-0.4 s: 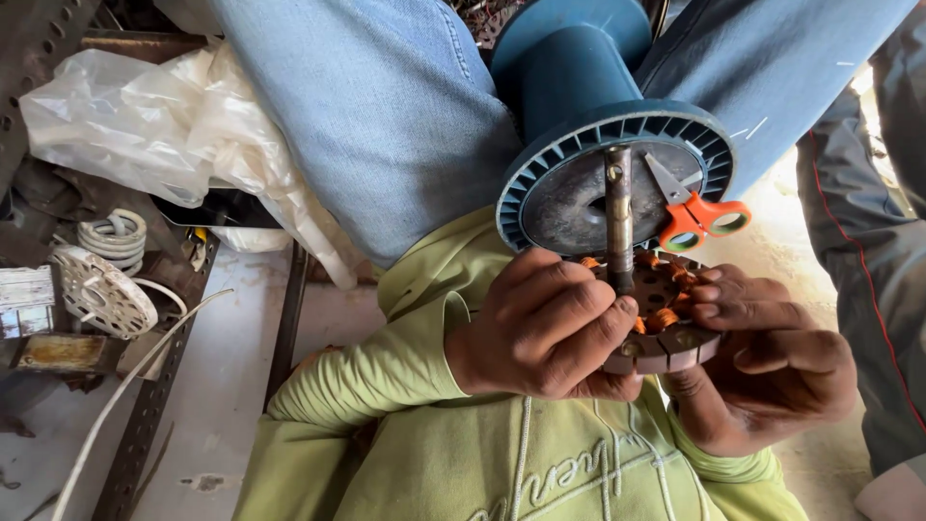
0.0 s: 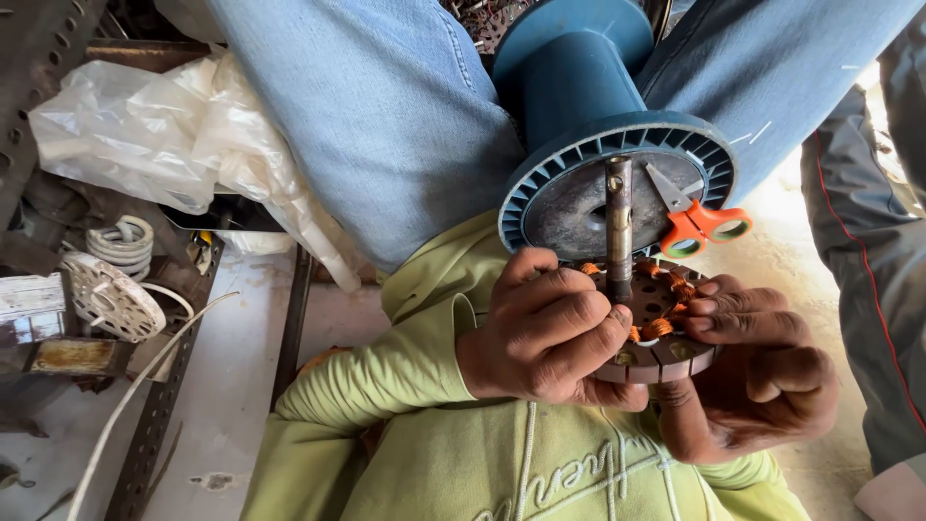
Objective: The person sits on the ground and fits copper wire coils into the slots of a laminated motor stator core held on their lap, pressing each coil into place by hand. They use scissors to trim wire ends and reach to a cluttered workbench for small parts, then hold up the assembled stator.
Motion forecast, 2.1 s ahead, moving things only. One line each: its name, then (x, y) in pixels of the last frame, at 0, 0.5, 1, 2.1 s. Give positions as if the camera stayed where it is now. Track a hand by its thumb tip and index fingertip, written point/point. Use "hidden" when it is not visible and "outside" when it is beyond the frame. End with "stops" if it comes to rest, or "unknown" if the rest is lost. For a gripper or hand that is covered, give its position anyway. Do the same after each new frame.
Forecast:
motor stator with copper coils and shaft: (638, 318) (640, 324) (645, 361) (692, 283)
left hand: (659, 392)/(622, 315) (633, 385)/(627, 316) (648, 443)/(653, 363) (610, 315)/(685, 336)
right hand: (667, 350)/(752, 375) (648, 332)/(687, 359) (684, 377)/(732, 386) (701, 343)/(747, 341)

